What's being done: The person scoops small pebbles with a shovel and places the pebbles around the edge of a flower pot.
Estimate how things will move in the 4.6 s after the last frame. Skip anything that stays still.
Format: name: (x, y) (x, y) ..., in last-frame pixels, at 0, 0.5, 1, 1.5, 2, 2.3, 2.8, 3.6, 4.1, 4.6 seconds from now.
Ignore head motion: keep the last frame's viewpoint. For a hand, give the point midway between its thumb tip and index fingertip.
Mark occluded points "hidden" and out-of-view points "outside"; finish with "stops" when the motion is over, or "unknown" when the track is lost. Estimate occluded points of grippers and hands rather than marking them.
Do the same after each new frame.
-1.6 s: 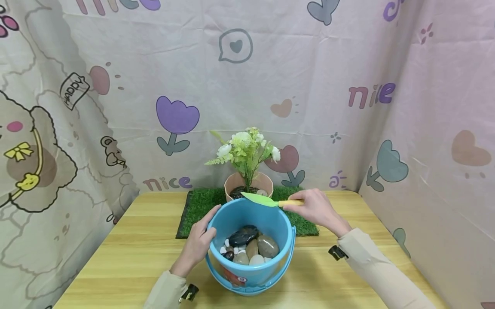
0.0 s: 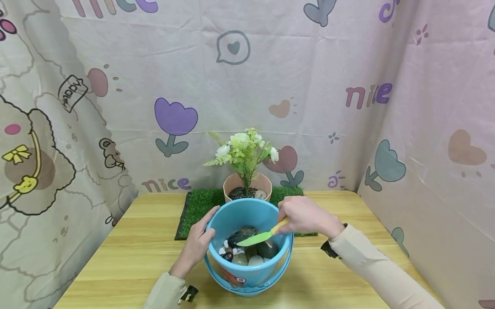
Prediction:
green toy shovel with yellow handle: (262, 236) (262, 239) (257, 236) (254, 231) (251, 225) (252, 222) (253, 222) (253, 221) (254, 220) (256, 213)
large black oval stone: (241, 235) (241, 235) (239, 235) (237, 230) (232, 222) (233, 216) (234, 216) (235, 214) (236, 213) (239, 206)
right hand: (273, 235) (273, 236) (263, 234) (260, 231) (259, 224) (260, 223) (261, 221) (262, 218) (263, 219) (266, 212)

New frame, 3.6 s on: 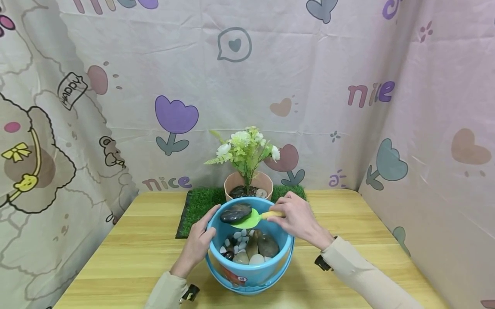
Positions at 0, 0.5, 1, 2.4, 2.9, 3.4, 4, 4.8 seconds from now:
green toy shovel with yellow handle: (254, 220) (255, 219) (258, 212) (261, 191) (258, 191) (255, 193) (261, 188) (260, 192)
large black oval stone: (236, 213) (237, 213) (240, 206) (248, 185) (241, 190) (238, 194) hidden hidden
right hand: (264, 218) (264, 218) (268, 211) (268, 192) (262, 192) (260, 193) (269, 189) (271, 198)

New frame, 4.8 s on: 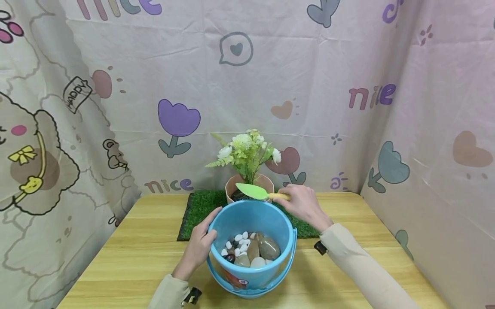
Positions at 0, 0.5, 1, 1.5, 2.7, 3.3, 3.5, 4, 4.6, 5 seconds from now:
green toy shovel with yellow handle: (261, 194) (264, 199) (264, 209) (260, 229) (265, 261) (259, 246) (260, 239) (260, 238) (257, 232) (256, 231)
small round tan stone: (242, 261) (242, 261) (242, 261) (242, 261) (242, 261) (238, 242) (236, 236) (236, 236) (242, 228) (242, 230)
flat pale grey stone: (258, 262) (258, 262) (258, 262) (258, 262) (258, 262) (249, 238) (248, 233) (248, 231) (242, 241) (242, 241)
right hand: (272, 200) (274, 206) (276, 216) (271, 233) (272, 257) (266, 244) (267, 241) (265, 239) (264, 232) (263, 231)

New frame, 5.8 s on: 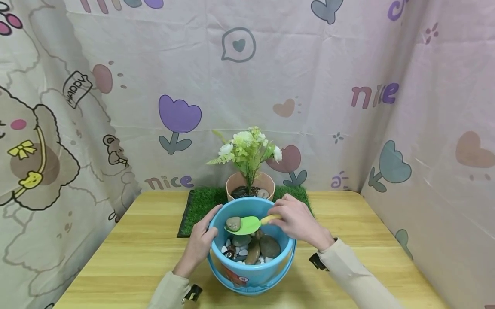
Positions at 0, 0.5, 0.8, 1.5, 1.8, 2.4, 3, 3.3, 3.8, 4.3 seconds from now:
green toy shovel with yellow handle: (253, 224) (254, 224) (254, 224) (260, 210) (262, 206) (266, 194) (267, 191) stops
small round tan stone: (234, 223) (234, 223) (232, 222) (239, 206) (240, 203) (248, 188) (250, 188) (246, 191) hidden hidden
right hand: (263, 223) (263, 223) (264, 222) (272, 211) (273, 207) (278, 196) (276, 191) (272, 191) (268, 191) (272, 187)

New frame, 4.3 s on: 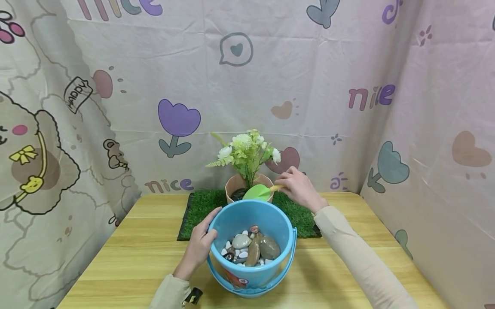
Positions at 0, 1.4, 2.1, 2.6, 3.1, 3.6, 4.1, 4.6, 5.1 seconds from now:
green toy shovel with yellow handle: (263, 191) (257, 195) (261, 207) (260, 221) (258, 240) (259, 240) (258, 235) stops
right hand: (272, 189) (267, 203) (270, 213) (269, 225) (269, 234) (270, 236) (269, 234) stops

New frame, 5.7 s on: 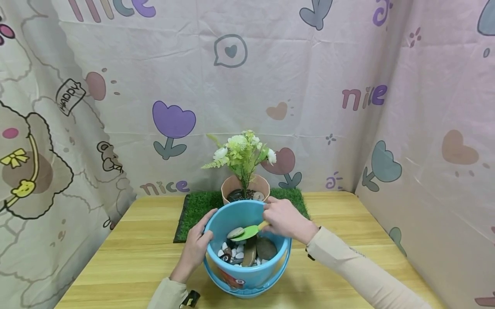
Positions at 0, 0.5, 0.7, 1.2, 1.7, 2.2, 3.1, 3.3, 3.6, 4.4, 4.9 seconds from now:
green toy shovel with yellow handle: (251, 231) (251, 226) (251, 226) (251, 222) (253, 220) (259, 211) (262, 191) stops
flat pale grey stone: (235, 233) (231, 228) (229, 227) (230, 221) (234, 216) (240, 207) (249, 190) (247, 189) (249, 193) hidden hidden
right hand: (261, 231) (260, 228) (260, 228) (260, 225) (265, 222) (270, 213) (271, 191) (269, 190) (269, 187) (268, 186) (270, 190)

